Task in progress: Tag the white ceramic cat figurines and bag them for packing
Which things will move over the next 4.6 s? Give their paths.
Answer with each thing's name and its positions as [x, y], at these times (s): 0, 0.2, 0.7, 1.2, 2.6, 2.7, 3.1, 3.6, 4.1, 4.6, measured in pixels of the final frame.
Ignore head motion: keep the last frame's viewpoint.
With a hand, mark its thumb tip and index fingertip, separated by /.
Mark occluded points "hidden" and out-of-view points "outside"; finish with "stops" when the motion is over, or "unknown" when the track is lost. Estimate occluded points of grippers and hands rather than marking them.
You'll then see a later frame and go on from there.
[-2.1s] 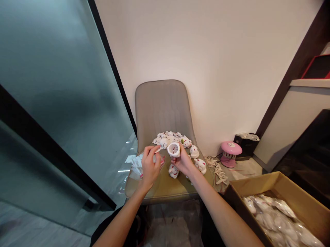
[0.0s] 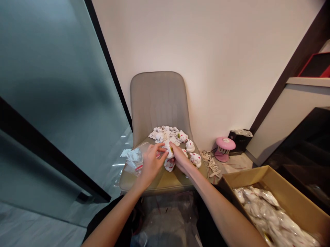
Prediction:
white ceramic cat figurine: [169, 150] [169, 148] [167, 147] [163, 146] [158, 154] [159, 155] [156, 156] stops
left hand: [167, 152]/[165, 145] [165, 150]/[163, 145] [164, 147]/[162, 145] [163, 146]/[161, 144] [163, 159]/[158, 154] [164, 154]/[158, 154] [156, 140]/[155, 149] [153, 140]/[155, 139] [152, 139]/[153, 137] [146, 139]/[147, 138]
right hand: [169, 142]/[167, 149] [170, 141]/[167, 146] [173, 140]/[169, 144] [172, 141]/[171, 144] [180, 138]/[179, 137] [179, 140]/[177, 139] [168, 146]/[168, 143] [167, 149]/[166, 147] [167, 150]/[166, 148] [169, 148]/[167, 144]

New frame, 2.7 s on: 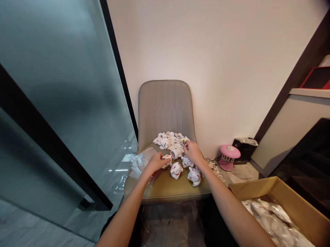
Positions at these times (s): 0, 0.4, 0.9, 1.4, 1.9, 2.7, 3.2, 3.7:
small white round tag: hidden hidden hidden [157, 141] [155, 142] [165, 151] [166, 154] [167, 155]
left hand: [170, 159]/[164, 160] [162, 145]/[161, 154] [159, 145]/[160, 144] [158, 145]/[158, 142] [153, 144]/[154, 143] [164, 150]/[163, 150] [167, 152]/[167, 154] [167, 152]/[166, 157]
right hand: [185, 145]/[183, 145] [174, 151]/[174, 148] [173, 154]/[172, 153] [173, 156]/[172, 154] [175, 154]/[172, 150] [171, 155]/[170, 145] [170, 155]/[170, 143] [179, 143]/[174, 148]

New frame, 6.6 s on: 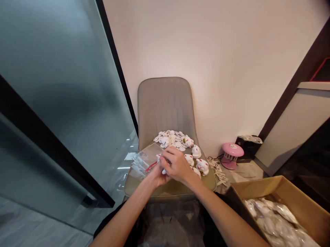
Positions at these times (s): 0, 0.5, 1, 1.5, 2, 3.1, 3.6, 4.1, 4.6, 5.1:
white ceramic cat figurine: [162, 163] [162, 163] [182, 153] [189, 146] [187, 145] [186, 145] [165, 159] [163, 157] [174, 150] [172, 151]
small white round tag: hidden hidden [169, 160] [168, 158] [168, 159] [166, 156] [166, 154] [165, 151] [165, 148] [170, 151]
right hand: [161, 159]/[162, 163] [162, 160]/[160, 162] [183, 137]/[177, 148] [195, 135]/[191, 139] [193, 134]/[189, 140] [189, 136]/[185, 139] [163, 158]/[159, 150] [161, 166]/[161, 149] [171, 157]/[172, 144] [172, 158]/[170, 144]

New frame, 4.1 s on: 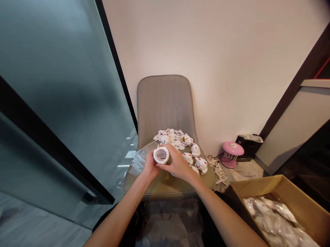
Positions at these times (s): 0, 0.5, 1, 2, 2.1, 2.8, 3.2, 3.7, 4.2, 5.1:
white ceramic cat figurine: [161, 156] [172, 149] [171, 150] [166, 151] [166, 151] [166, 151] [168, 149] [167, 148] [168, 147] [172, 155]
right hand: [159, 165]/[160, 147] [170, 156]/[171, 142] [171, 157]/[169, 143] [168, 159]/[165, 144] [168, 159]/[165, 144] [167, 158]/[165, 144] [170, 150]/[166, 142] [171, 149]/[166, 140] [171, 150]/[168, 138] [173, 147]/[167, 146]

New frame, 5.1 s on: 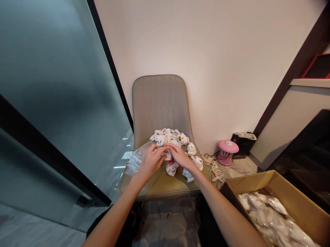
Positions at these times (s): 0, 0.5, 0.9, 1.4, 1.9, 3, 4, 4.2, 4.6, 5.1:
white ceramic cat figurine: [168, 155] [167, 155] [168, 157] [167, 157] [164, 152] [163, 151] [163, 144] [164, 143] [166, 147] [170, 149]
left hand: [165, 155]/[169, 149] [166, 156]/[169, 151] [165, 157]/[169, 155] [166, 157]/[168, 156] [163, 152]/[164, 152] [162, 151]/[164, 149] [166, 150]/[161, 139] [167, 149]/[162, 142] [168, 154]/[165, 143] [170, 156]/[168, 148]
right hand: [168, 147]/[163, 146] [167, 147]/[162, 146] [168, 148]/[162, 147] [167, 149]/[162, 148] [167, 147]/[162, 145] [165, 146]/[162, 144] [170, 142]/[170, 133] [172, 141]/[172, 134] [173, 142]/[172, 135] [193, 146]/[195, 140]

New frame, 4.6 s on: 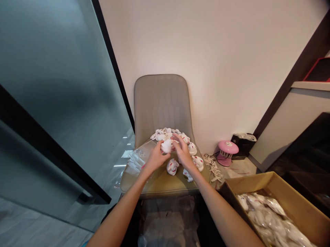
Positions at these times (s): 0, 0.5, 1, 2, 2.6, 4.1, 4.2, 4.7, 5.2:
white ceramic cat figurine: [167, 146] [171, 148] [171, 149] hidden [169, 154] [169, 154] [169, 154] [172, 152] [172, 149]
white ceramic cat figurine: [192, 149] [192, 148] [191, 146] [198, 141] [197, 144] [188, 149] stops
white ceramic cat figurine: [184, 157] [184, 157] [184, 157] [185, 156] [177, 141] [181, 158] stops
left hand: [170, 153]/[167, 142] [171, 155]/[169, 147] [171, 156]/[169, 151] [185, 157]/[189, 151] [173, 138]/[174, 137] [171, 161]/[169, 146] [171, 161]/[170, 148] [172, 156]/[175, 146] [174, 153]/[172, 144]
right hand: [175, 141]/[173, 134] [194, 145]/[196, 140] [191, 148]/[191, 143] [203, 137]/[199, 140] [198, 139]/[198, 142] [179, 167]/[180, 153] [181, 169]/[181, 154] [182, 160]/[182, 153] [179, 161]/[183, 155]

